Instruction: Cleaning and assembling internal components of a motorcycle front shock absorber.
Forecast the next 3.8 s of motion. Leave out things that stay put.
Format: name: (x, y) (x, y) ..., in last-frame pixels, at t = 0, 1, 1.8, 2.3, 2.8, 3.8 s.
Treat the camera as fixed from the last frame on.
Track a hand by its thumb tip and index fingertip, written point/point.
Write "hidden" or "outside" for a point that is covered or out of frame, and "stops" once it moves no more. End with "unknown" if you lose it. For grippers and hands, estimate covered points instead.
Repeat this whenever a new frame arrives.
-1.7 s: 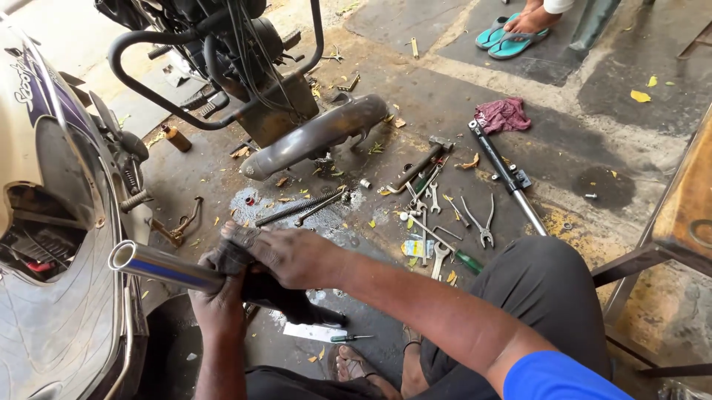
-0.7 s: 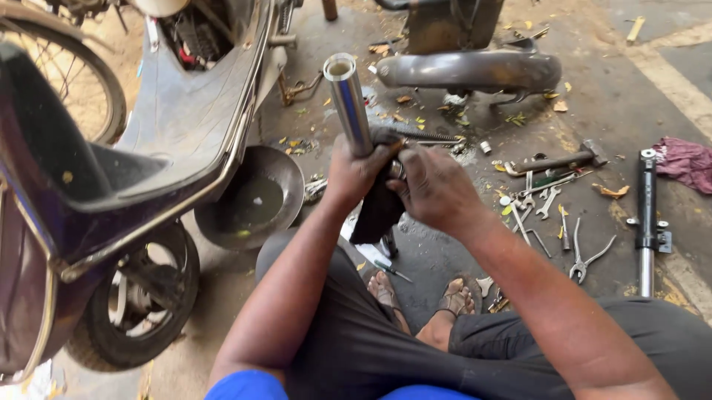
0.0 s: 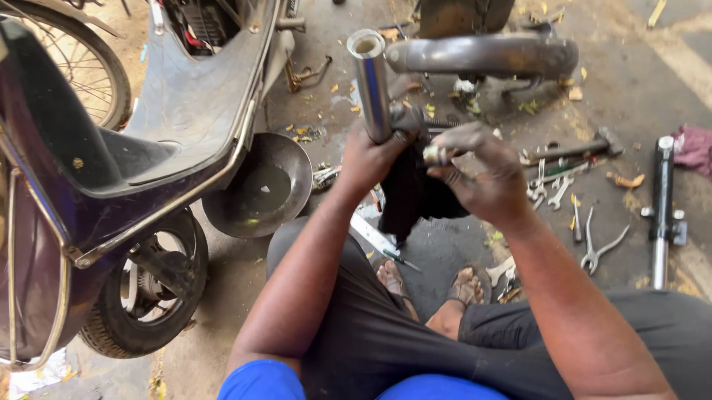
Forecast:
chrome and black fork tube: (380, 133) (399, 152) (389, 99) (406, 128) (424, 132) (352, 203)
black cloth rag: (414, 191) (436, 223) stops
metal fork cap bolt: (437, 154) (398, 107) (421, 99) (434, 114) (450, 133) hidden
left hand: (413, 135)/(412, 128) (405, 112)/(404, 85) (423, 108)/(422, 85) (433, 136)/(430, 135) (452, 135)/(448, 117) (415, 96)/(422, 85)

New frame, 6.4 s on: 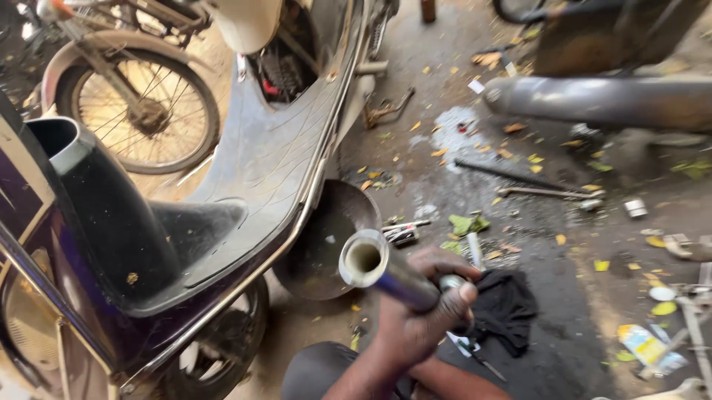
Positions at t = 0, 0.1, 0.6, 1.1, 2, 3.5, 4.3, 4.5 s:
chrome and black fork tube: (414, 291) (422, 302) (448, 345) (496, 384) outside (481, 376) (470, 361) (478, 373)
small red and white sealant tube: hidden hidden outside outside outside (547, 391) outside outside
left hand: (469, 289)/(473, 276) (473, 302)/(473, 286) (512, 367)/(501, 345) outside/(560, 399) outside (546, 393)/(546, 376) (537, 394)/(535, 372) outside/(542, 386)
right hand: outside (384, 384)/(386, 377) outside outside outside outside/(575, 398) outside/(557, 399) outside

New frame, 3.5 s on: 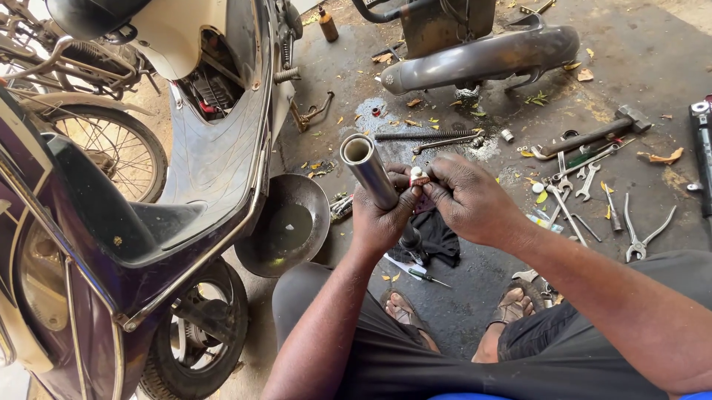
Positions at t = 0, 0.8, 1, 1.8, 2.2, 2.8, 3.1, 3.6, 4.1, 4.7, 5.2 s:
chrome and black fork tube: (384, 196) (380, 196) (384, 199) (384, 196) (381, 198) (383, 204) (389, 208) (397, 211) (400, 214) (373, 207) (360, 200)
small red and white sealant tube: (418, 187) (420, 210) (422, 212) (419, 204) (413, 203) (414, 206) (417, 209) (421, 208) (422, 210) (443, 206) (444, 222)
small sealant tube cap: hidden (456, 177) (456, 178) (460, 176) (453, 171) (443, 163) (430, 186) (439, 195) hidden hidden hidden
left hand: (420, 190)/(417, 181) (420, 198)/(418, 189) (424, 203)/(422, 194) (421, 196)/(420, 187) (416, 194)/(415, 187) (420, 203)/(416, 195) (429, 205)/(426, 201) (431, 212)/(429, 204) (436, 214)/(434, 209) (417, 210)/(416, 205) (402, 199)/(404, 165)
right hand: (426, 186)/(432, 183) (429, 202)/(420, 184) (436, 208)/(427, 191) (437, 197)/(423, 158) (426, 195)/(417, 173) (447, 161)/(439, 123) (436, 193)/(412, 137) (446, 205)/(415, 152) (435, 201)/(415, 150) (421, 201)/(418, 135) (443, 196)/(458, 123)

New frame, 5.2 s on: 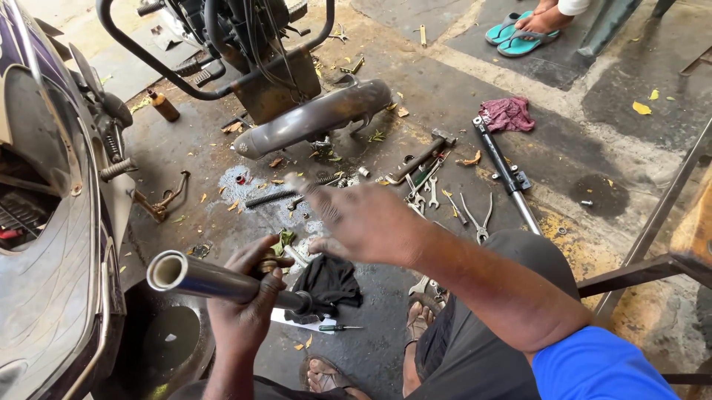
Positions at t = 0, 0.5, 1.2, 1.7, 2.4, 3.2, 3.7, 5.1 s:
chrome and black fork tube: (236, 287) (256, 282) (247, 284) (244, 284) (243, 284) (228, 283) (224, 281) (238, 283)
metal fork cap bolt: (270, 267) (286, 268) (295, 267) (291, 268) (289, 271) (274, 269) (269, 260) (277, 260)
small red and white sealant tube: (306, 288) (312, 303) (312, 303) (312, 303) (312, 303) (312, 303) (312, 303) hidden
left hand: (280, 270)/(271, 236) (299, 275)/(251, 218) (289, 280)/(286, 239) (286, 285)/(286, 252) (284, 289)/(285, 252) (265, 288)/(270, 250) (264, 281)/(260, 244) (278, 280)/(269, 246)
right hand: (319, 252)/(308, 185) (301, 278)/(263, 236) (305, 285)/(266, 227) (302, 295)/(273, 263) (313, 305)/(290, 273) (312, 313)/(275, 245) (306, 333)/(278, 267) (291, 304)/(266, 260)

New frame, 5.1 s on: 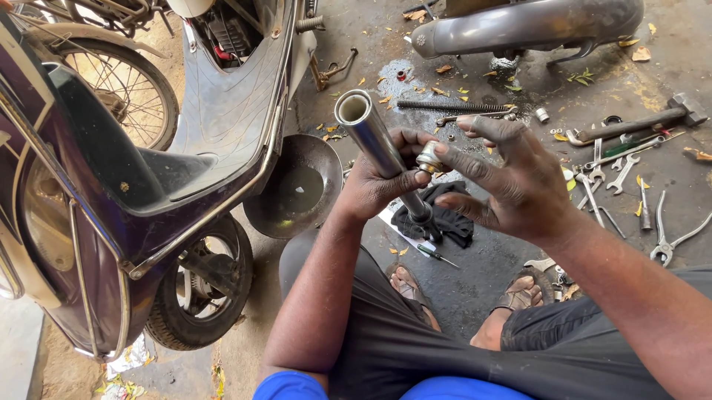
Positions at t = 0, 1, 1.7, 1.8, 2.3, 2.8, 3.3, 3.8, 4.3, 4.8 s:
metal fork cap bolt: (433, 158) (430, 161) (435, 172) (432, 175) (430, 177) (428, 165) (421, 159) (423, 156) (424, 155) (429, 169)
left hand: (427, 177)/(429, 140) (422, 179)/(430, 142) (430, 192)/(440, 156) (429, 192)/(436, 161) (425, 194)/(429, 159) (423, 186)/(429, 146) (418, 180)/(421, 146) (421, 179)/(426, 137) (422, 179)/(428, 137) (425, 191)/(439, 153)
right hand: (436, 206)/(435, 151) (457, 226)/(444, 173) (441, 185)/(445, 151) (441, 196)/(439, 155) (446, 228)/(430, 159) (441, 220)/(438, 151) (437, 220)/(444, 151) (448, 224)/(444, 155) (436, 225)/(441, 145) (438, 224)/(428, 153)

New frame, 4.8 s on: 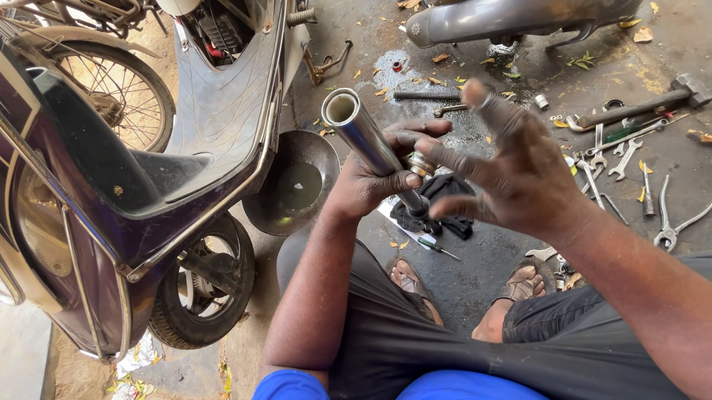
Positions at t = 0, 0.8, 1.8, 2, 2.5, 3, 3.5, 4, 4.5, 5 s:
chrome and black fork tube: (380, 161) (388, 179) (380, 171) (383, 179) (384, 173) (396, 172) (383, 165) (395, 166) (414, 163) (384, 157)
black cloth rag: (443, 197) (443, 197) (443, 197) (443, 197) (443, 197) (443, 197) (443, 197) (443, 197) (441, 223) (525, 250)
metal fork cap bolt: (423, 162) (429, 188) (422, 176) (421, 187) (419, 171) (429, 168) (425, 159) (437, 156) (453, 163) (423, 153)
left hand: (419, 185)/(433, 145) (413, 212)/(445, 163) (413, 204)/(430, 174) (419, 216)/(430, 184) (424, 196)/(405, 164) (440, 191)/(431, 157) (427, 184)/(421, 146) (438, 185)/(439, 153) (459, 189)/(466, 127) (422, 176)/(426, 143)
right hand: (433, 218)/(421, 146) (436, 222)/(425, 164) (449, 237)/(431, 152) (441, 244)/(421, 168) (442, 223)/(427, 153) (444, 224)/(427, 166) (462, 143)/(475, 93) (465, 248)/(450, 202) (478, 242)/(475, 239) (464, 267)/(467, 260)

